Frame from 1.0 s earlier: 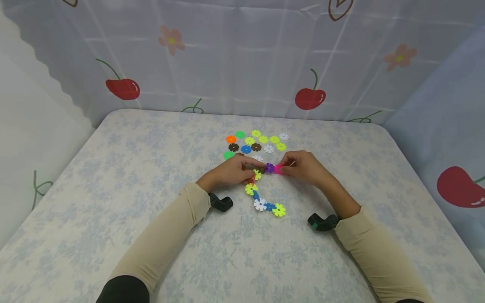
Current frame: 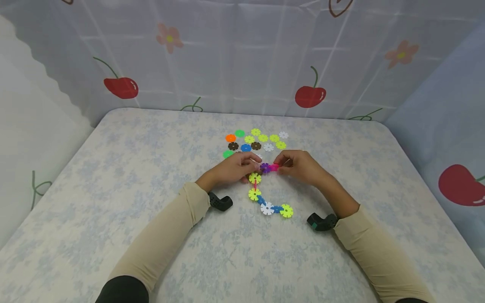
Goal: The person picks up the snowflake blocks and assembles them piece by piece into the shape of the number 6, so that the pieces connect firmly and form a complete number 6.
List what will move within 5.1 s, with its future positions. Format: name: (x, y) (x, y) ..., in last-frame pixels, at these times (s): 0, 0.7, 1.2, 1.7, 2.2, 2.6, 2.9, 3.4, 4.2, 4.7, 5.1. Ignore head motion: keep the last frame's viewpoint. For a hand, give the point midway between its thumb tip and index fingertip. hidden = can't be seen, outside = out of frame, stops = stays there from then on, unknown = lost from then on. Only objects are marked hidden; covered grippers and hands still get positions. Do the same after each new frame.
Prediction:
neon yellow snowflake block: (281, 145) (281, 145) (286, 154) (287, 167) (279, 169) (278, 169) (276, 170) stops
right hand: (278, 168) (288, 154) (292, 156) (291, 164) (284, 167) (283, 167) (281, 168) (279, 170) (282, 162) (275, 145) (274, 149)

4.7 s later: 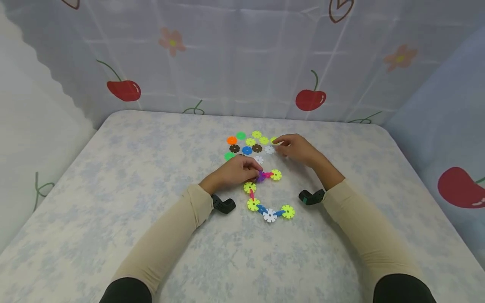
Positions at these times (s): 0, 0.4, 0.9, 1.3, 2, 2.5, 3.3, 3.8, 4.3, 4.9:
linked chain of colorful snowflake blocks: (253, 205) (254, 205) (254, 204) (254, 204) (255, 207) (258, 210) (261, 210) (265, 215) (274, 218) (269, 216)
pink snowflake block: (268, 175) (269, 175) (268, 174) (267, 172) (263, 173) (262, 174) (263, 174) (262, 177) (259, 182) (255, 180)
neon yellow snowflake block: (276, 175) (276, 175) (276, 174) (273, 172) (269, 171) (269, 172) (269, 172) (268, 174) (264, 177) (261, 175)
white snowflake block: (270, 150) (272, 152) (283, 160) (287, 172) (280, 172) (279, 173) (278, 172) (276, 173) (272, 174) (269, 174)
right hand: (276, 147) (275, 151) (289, 159) (291, 172) (286, 175) (284, 176) (283, 176) (281, 177) (278, 177) (294, 138)

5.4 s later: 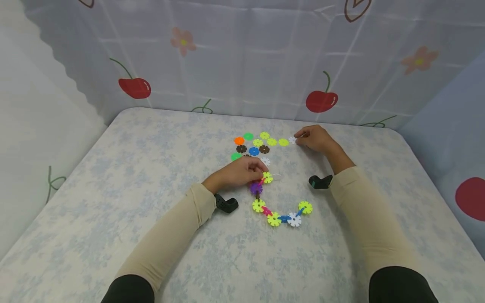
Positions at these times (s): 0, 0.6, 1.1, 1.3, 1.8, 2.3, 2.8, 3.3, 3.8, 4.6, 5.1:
white snowflake block: (293, 140) (298, 155) (286, 175) (286, 175) (285, 176) (283, 177) (282, 178) (280, 177) (281, 178) (279, 177) (276, 176)
neon yellow snowflake block: (283, 142) (283, 142) (283, 142) (283, 142) (283, 142) (283, 142) (283, 142) (283, 142) (287, 148) (293, 178) (286, 179)
right hand: (298, 140) (304, 154) (293, 175) (292, 174) (290, 174) (287, 177) (286, 176) (294, 146) (290, 148) (300, 179) (295, 183)

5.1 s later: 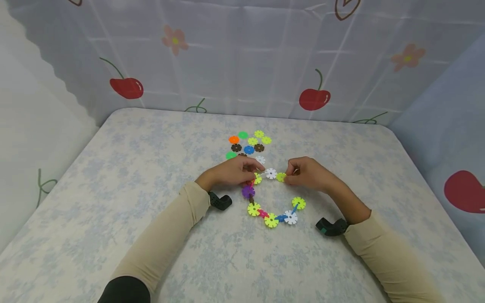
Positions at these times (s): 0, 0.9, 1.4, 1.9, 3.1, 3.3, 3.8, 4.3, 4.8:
linked chain of colorful snowflake blocks: (271, 221) (273, 223) (290, 224) (287, 222) (285, 220) (285, 220) (284, 219) (283, 219) (280, 218)
pink snowflake block: (252, 183) (251, 187) (254, 199) (252, 196) (249, 198) (250, 198) (249, 197) (248, 196) (245, 195)
neon yellow snowflake block: (257, 178) (255, 182) (254, 189) (251, 188) (248, 189) (249, 189) (248, 189) stops
white snowflake block: (264, 175) (262, 177) (259, 183) (256, 181) (254, 183) stops
white snowflake block: (271, 173) (269, 174) (265, 179) (261, 177) (259, 178) stops
neon yellow snowflake block: (281, 177) (277, 176) (273, 178) (271, 176) (269, 177) stops
white snowflake block: (261, 160) (261, 160) (261, 160) (261, 160) (265, 162) (270, 161) (280, 175) (278, 177) (277, 178)
right hand: (289, 180) (284, 181) (279, 181) (279, 179) (271, 162) (276, 160) (285, 173) (284, 175) (282, 176)

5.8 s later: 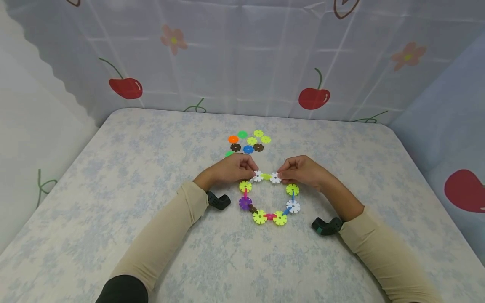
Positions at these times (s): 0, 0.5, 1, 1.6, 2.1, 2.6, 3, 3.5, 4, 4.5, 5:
linked chain of colorful snowflake blocks: (280, 218) (284, 217) (284, 217) (284, 217) (284, 217) (284, 218) (285, 214) (286, 214) (288, 213) (288, 211) (291, 210)
white snowflake block: (275, 178) (274, 177) (272, 175) (270, 174) (270, 174) (269, 174) (266, 172) stops
neon yellow snowflake block: (266, 140) (266, 140) (266, 140) (266, 140) (266, 143) (278, 151) (284, 166) (277, 175) (274, 173) stops
right hand: (281, 175) (279, 175) (279, 173) (280, 144) (270, 143) (282, 150) (288, 165) (284, 176) (282, 176) stops

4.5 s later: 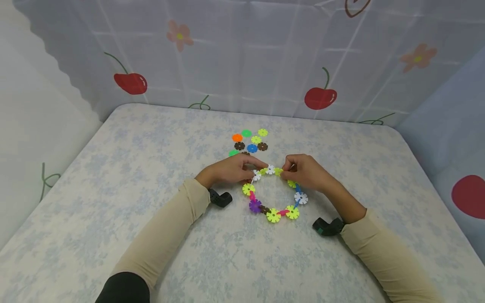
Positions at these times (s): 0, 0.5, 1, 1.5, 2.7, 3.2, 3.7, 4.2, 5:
linked chain of colorful snowflake blocks: (293, 212) (295, 211) (297, 210) (298, 209) (295, 203) stops
right hand: (285, 176) (284, 174) (283, 173) (289, 169) (287, 169) (285, 169) stops

